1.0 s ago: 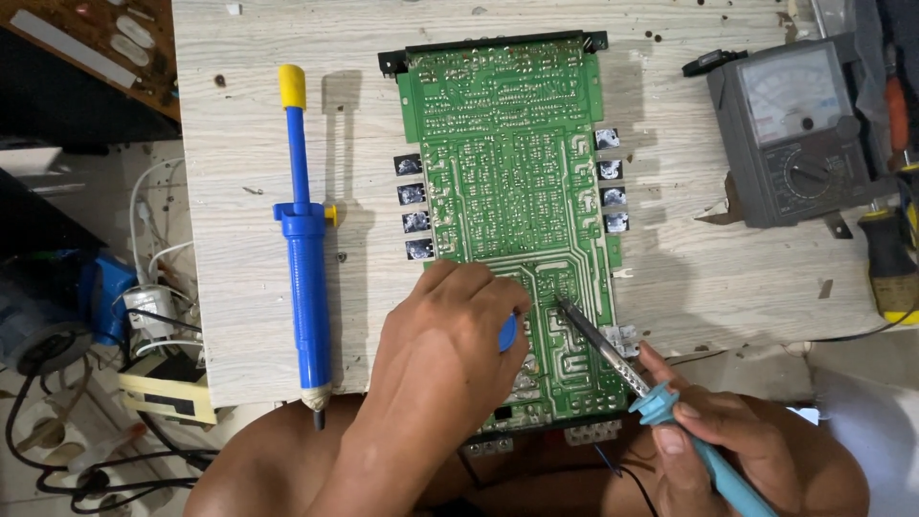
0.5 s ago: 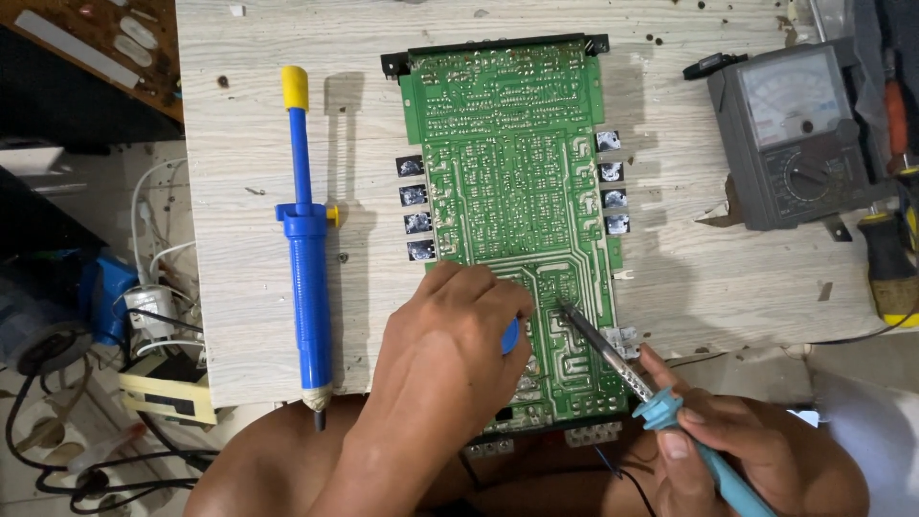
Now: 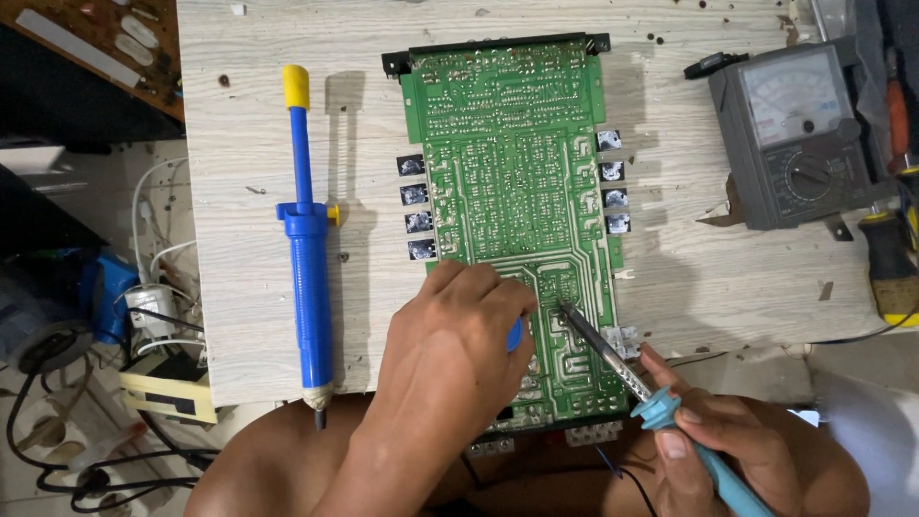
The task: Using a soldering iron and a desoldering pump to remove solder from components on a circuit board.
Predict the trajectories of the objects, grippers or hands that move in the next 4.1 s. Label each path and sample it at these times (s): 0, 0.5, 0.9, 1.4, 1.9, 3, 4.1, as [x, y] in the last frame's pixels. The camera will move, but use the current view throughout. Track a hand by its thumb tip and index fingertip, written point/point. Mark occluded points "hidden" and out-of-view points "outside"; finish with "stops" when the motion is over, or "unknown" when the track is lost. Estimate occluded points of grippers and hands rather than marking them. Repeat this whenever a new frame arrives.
soldering iron with light blue handle: [658, 411] [658, 411] [655, 412] [672, 417] [760, 399] [829, 472] outside
blue and yellow desoldering pump: [306, 241] [306, 241] [306, 241] [306, 241] [306, 241] [197, 500] outside
blue solder wire spool: [514, 335] [513, 337] [517, 337] [508, 325] [369, 282] [399, 455] [399, 455]
left hand: [513, 328]/[523, 308] [513, 328]/[522, 310] [515, 326]/[524, 307] [507, 312]/[516, 296] [379, 306]/[365, 254] outside/[218, 387] outside
right hand: [673, 441]/[682, 425] [675, 442]/[687, 428] [669, 443]/[680, 428] [682, 446]/[695, 426] [776, 421]/[800, 419] [818, 493]/[849, 493] outside

